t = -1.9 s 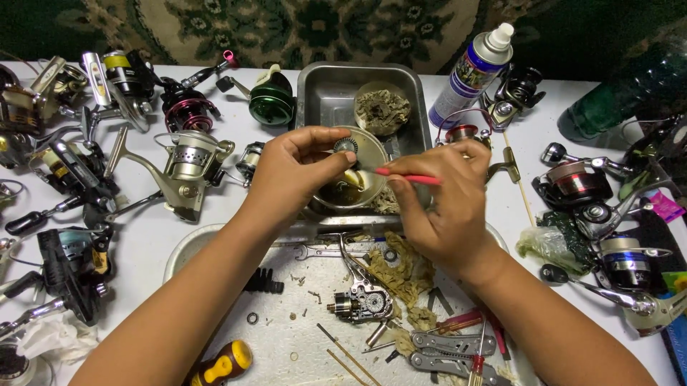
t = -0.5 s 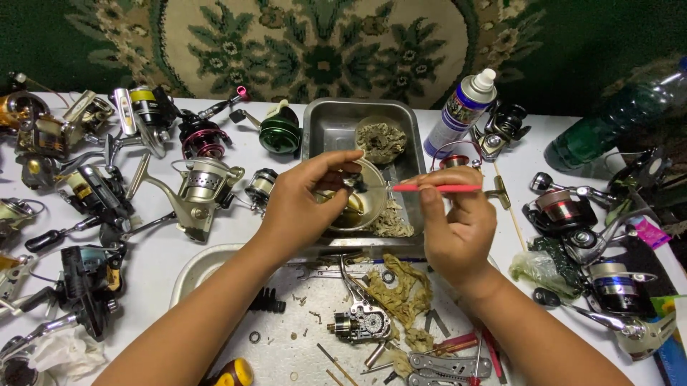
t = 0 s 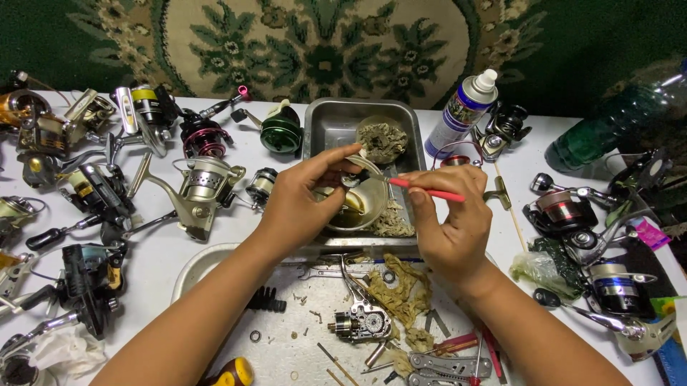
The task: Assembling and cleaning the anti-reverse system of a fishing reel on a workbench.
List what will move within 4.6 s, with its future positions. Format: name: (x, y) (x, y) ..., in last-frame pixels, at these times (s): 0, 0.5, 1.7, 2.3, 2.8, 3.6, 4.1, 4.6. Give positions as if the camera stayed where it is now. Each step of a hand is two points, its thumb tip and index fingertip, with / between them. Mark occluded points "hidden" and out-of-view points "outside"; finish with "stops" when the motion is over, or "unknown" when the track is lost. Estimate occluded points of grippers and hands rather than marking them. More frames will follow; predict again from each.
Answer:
small gray metal gear: (350, 179) (350, 177) (335, 154) (345, 172) (347, 179) stops
red-handled brush: (415, 188) (400, 209) (351, 206) (401, 172) (386, 177) (394, 172) (393, 185) (386, 176)
left hand: (340, 194)/(357, 148) (336, 188)/(337, 127) (328, 171)/(330, 141) (341, 183)/(344, 159) (341, 187)/(349, 164) (341, 185)/(348, 165) (342, 182)/(347, 159) (340, 186)/(347, 166)
right hand: (415, 189)/(409, 187) (400, 215)/(393, 209) (347, 215)/(344, 209) (405, 171)/(402, 168) (376, 175)/(378, 173) (393, 172)/(390, 168) (391, 185)/(390, 184) (382, 174)/(380, 172)

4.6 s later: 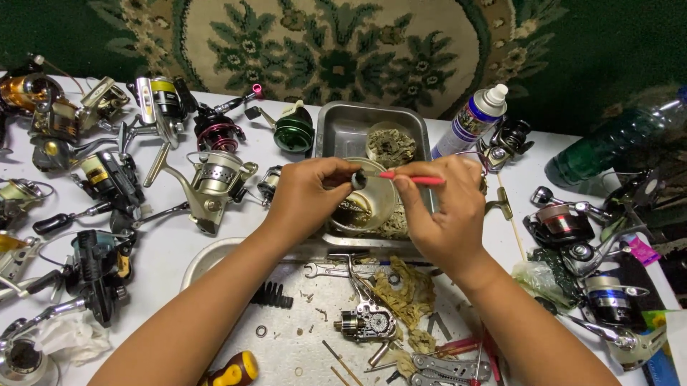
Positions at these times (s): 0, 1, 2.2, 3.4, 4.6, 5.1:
small gray metal gear: (359, 180) (360, 180) (363, 176) (362, 167) (367, 169) (364, 176)
red-handled brush: (404, 178) (399, 184) (410, 176) (404, 193) (418, 174) (409, 191)
right hand: (401, 176)/(398, 174) (396, 181)/(393, 179) (408, 178)/(409, 174) (395, 193)/(391, 191) (421, 174)/(420, 169) (407, 189)/(405, 186)

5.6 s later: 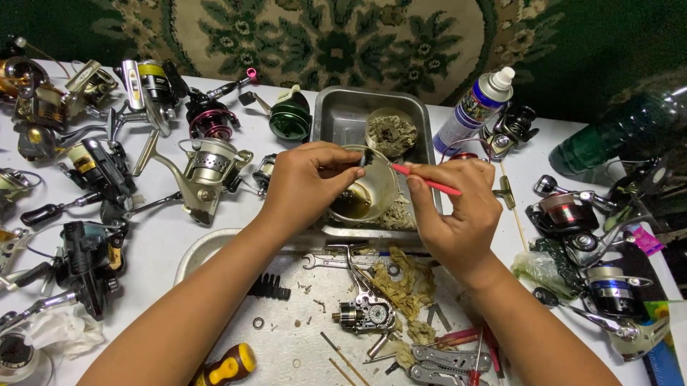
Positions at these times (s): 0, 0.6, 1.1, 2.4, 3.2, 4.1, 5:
red-handled brush: (414, 177) (409, 179) (399, 186) (430, 159) (411, 183) (416, 174) (400, 184)
left hand: (359, 173)/(360, 154) (355, 164)/(353, 151) (355, 161)/(349, 154) (357, 181)/(364, 156) (353, 179)/(365, 156) (351, 171)/(354, 145) (357, 187)/(366, 172)
right hand: (412, 175)/(412, 171) (409, 183)/(405, 178) (396, 188)/(395, 183) (444, 155)/(440, 156) (408, 179)/(406, 181) (416, 175)/(413, 172) (434, 182)/(449, 158)

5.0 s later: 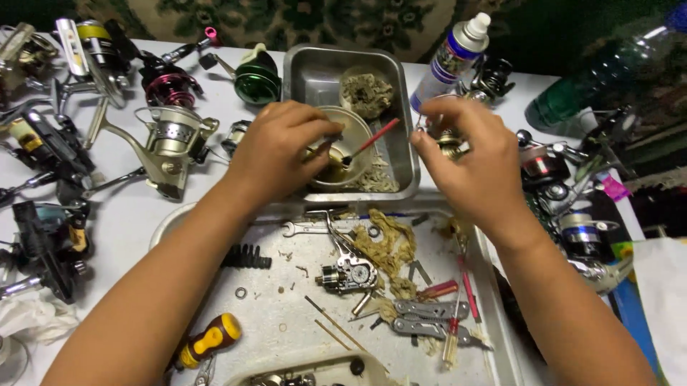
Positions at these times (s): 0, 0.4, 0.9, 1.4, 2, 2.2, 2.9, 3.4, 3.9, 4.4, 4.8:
small gray metal gear: (335, 133) (340, 115) (340, 145) (370, 171) (375, 193) (370, 192) (366, 191) (368, 186) (372, 193) (363, 185) (375, 189)
stained yellowish tissue: (385, 242) (384, 249) (411, 256) (451, 246) (383, 212) (377, 207) (382, 221) (375, 218) (387, 224) (377, 215) (365, 223)
left hand: (330, 149)/(339, 131) (334, 130)/(346, 101) (339, 164)/(339, 125) (365, 188)/(366, 150) (370, 205)/(368, 175) (369, 204)/(366, 179) (362, 206)/(359, 181) (360, 205)/(358, 179) (368, 211)/(368, 190) (357, 197)/(355, 174) (364, 206)/(362, 181)
right hand: (408, 136)/(422, 110) (394, 231)/(409, 231) (436, 243)/(433, 232) (475, 205)/(472, 189) (382, 193)/(382, 174) (375, 194)/(370, 192) (378, 201)/(373, 190) (378, 196)/(375, 176) (378, 201)/(374, 186) (377, 192)/(380, 181) (377, 200)/(375, 190)

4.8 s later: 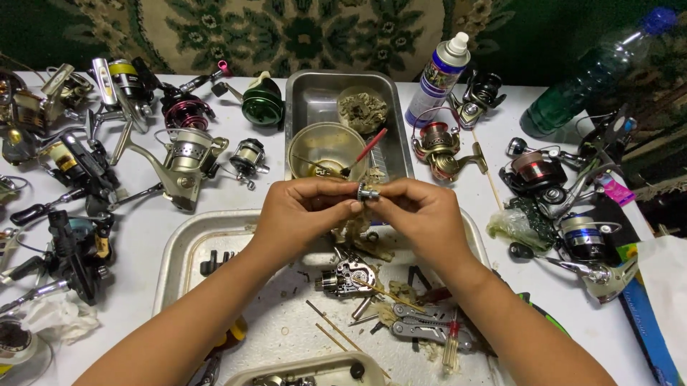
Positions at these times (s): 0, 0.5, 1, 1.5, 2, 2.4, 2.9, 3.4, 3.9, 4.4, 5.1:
small gray metal gear: (366, 193) (368, 199) (364, 203) (353, 189) (349, 189) (357, 206) (363, 207) (357, 201) (357, 204) (352, 208) (360, 211)
stained yellowish tissue: (355, 223) (365, 211) (363, 199) (356, 197) (363, 196) (352, 215) (356, 222) (352, 228) (351, 226) (351, 208) (353, 227)
left hand: (356, 209)/(354, 186) (356, 218)/(363, 203) (355, 210)/(351, 187) (355, 207)/(352, 191) (341, 197)/(346, 181) (353, 217)/(362, 203) (352, 218)/(361, 208) (350, 205)/(363, 194) (348, 209)/(351, 198) (346, 207)/(356, 199) (347, 214)/(355, 205)
right hand: (368, 202)/(366, 193) (373, 197)/(372, 183) (359, 219)/(371, 197) (355, 212)/(359, 201) (381, 188)/(384, 168) (359, 208)/(356, 200) (365, 212)/(362, 203) (368, 213)/(369, 202) (368, 206)/(362, 193) (368, 210)/(360, 202) (366, 217)/(366, 207)

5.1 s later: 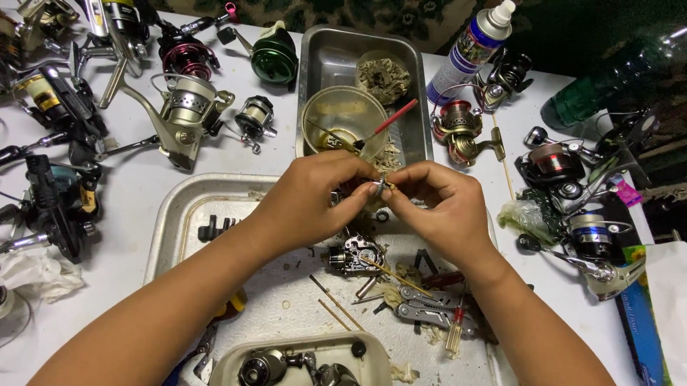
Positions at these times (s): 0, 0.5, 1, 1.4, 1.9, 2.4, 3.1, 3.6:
small gray metal gear: (382, 187) (386, 190) (381, 172) (385, 172) (385, 178) (372, 157) (385, 179) (379, 180)
stained yellowish tissue: (372, 204) (377, 209) (369, 205) (368, 205) (369, 205) (388, 186) (378, 197) (370, 205)
left hand: (368, 189)/(378, 180) (375, 197)/(381, 187) (375, 182)/(379, 164) (378, 182)/(380, 166) (370, 184)/(373, 186) (362, 170)/(364, 159) (365, 181)/(377, 172) (365, 187)/(373, 180)
right hand: (387, 194)/(387, 183) (390, 194)/(393, 183) (388, 184)/(394, 164) (386, 186)/(395, 178) (386, 190)/(391, 184) (408, 167)/(403, 158) (397, 176)/(387, 176) (391, 188)/(384, 182)

